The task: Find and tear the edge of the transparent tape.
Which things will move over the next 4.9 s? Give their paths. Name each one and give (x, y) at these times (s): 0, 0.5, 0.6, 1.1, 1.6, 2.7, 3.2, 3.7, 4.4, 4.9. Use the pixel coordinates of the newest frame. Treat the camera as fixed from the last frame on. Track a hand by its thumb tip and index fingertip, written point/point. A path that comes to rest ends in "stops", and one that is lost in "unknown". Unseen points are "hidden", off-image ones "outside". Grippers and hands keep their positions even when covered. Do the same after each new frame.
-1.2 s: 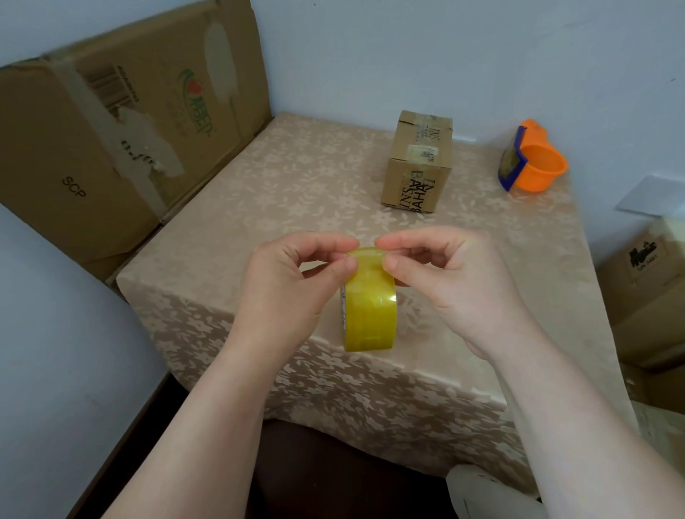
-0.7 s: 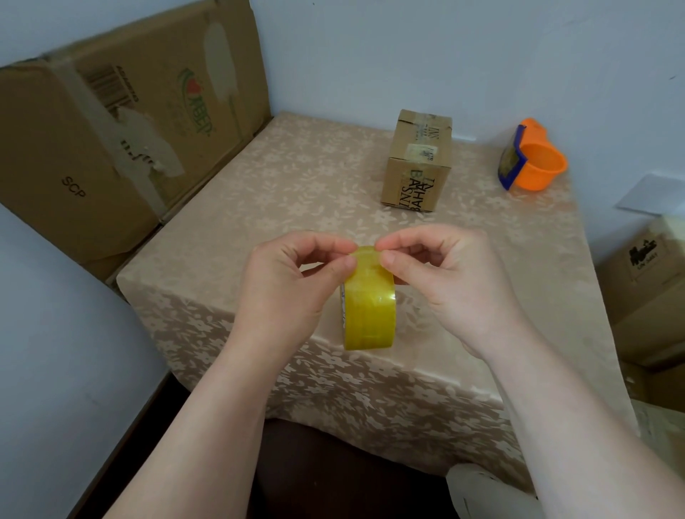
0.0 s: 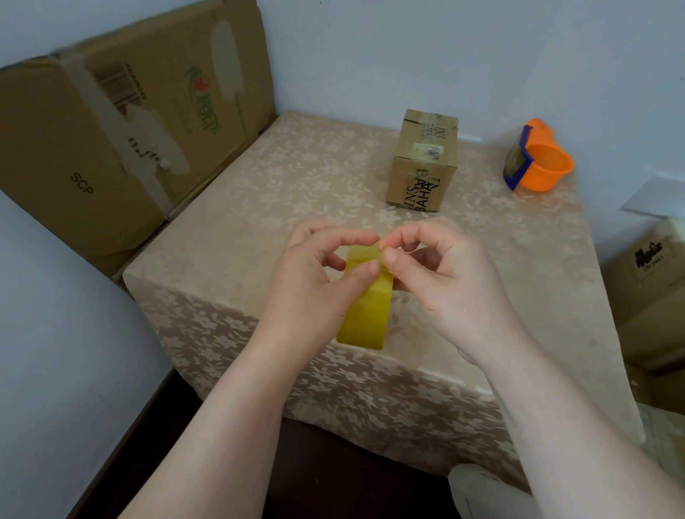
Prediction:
roll of yellowish transparent tape: (365, 297) (368, 301) (368, 301) (371, 299) (369, 299) (379, 288) (376, 287) (376, 287) (377, 285) (391, 280)
left hand: (382, 261)/(385, 234) (380, 250)/(384, 249) (380, 250)/(382, 244) (358, 232)/(357, 254) (375, 273)/(366, 234) (377, 280)/(382, 233) (381, 276)/(390, 266) (379, 275)/(384, 261) (377, 259)/(374, 266) (380, 248)/(376, 255)
right hand: (378, 249)/(373, 245) (378, 252)/(374, 249) (380, 252)/(378, 251) (383, 243)/(384, 257) (381, 247)/(393, 233) (370, 256)/(373, 228) (401, 235)/(379, 225) (390, 247)/(372, 224) (381, 260)/(366, 234) (408, 246)/(389, 227)

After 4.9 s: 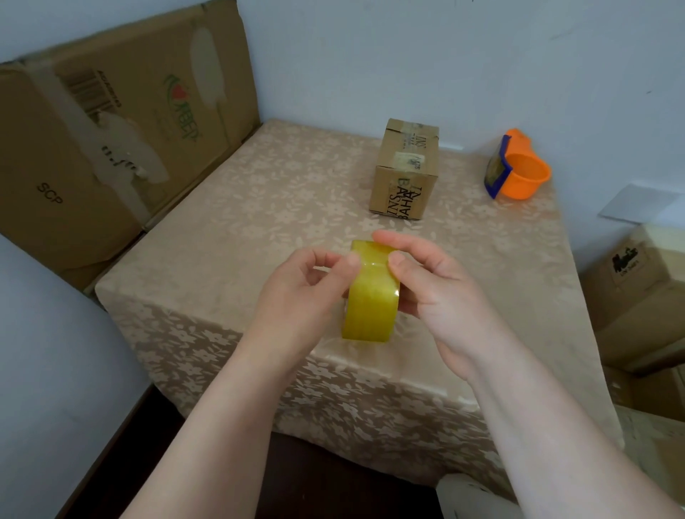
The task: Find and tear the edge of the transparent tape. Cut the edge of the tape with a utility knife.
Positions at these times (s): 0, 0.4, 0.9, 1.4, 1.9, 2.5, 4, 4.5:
roll of yellowish transparent tape: (371, 291) (395, 288) (418, 273) (467, 250) (493, 215) (495, 217) (487, 213) (487, 213)
small turquoise utility knife: hidden (487, 345) (509, 297) (559, 265) (545, 245) (530, 218) (485, 215) (485, 215)
left hand: (358, 259)/(356, 266) (401, 300)/(400, 290) (427, 310)/(439, 291) (444, 297)/(469, 275) (468, 231)/(483, 213) (485, 217)/(492, 202) (427, 194)/(392, 151) (405, 195)/(387, 170)
right hand: (388, 256)/(368, 237) (440, 269)/(431, 251) (485, 311)/(482, 289) (490, 246)/(504, 265) (514, 223)/(515, 230) (516, 217)/(536, 205) (488, 247)/(464, 229) (480, 256)/(463, 231)

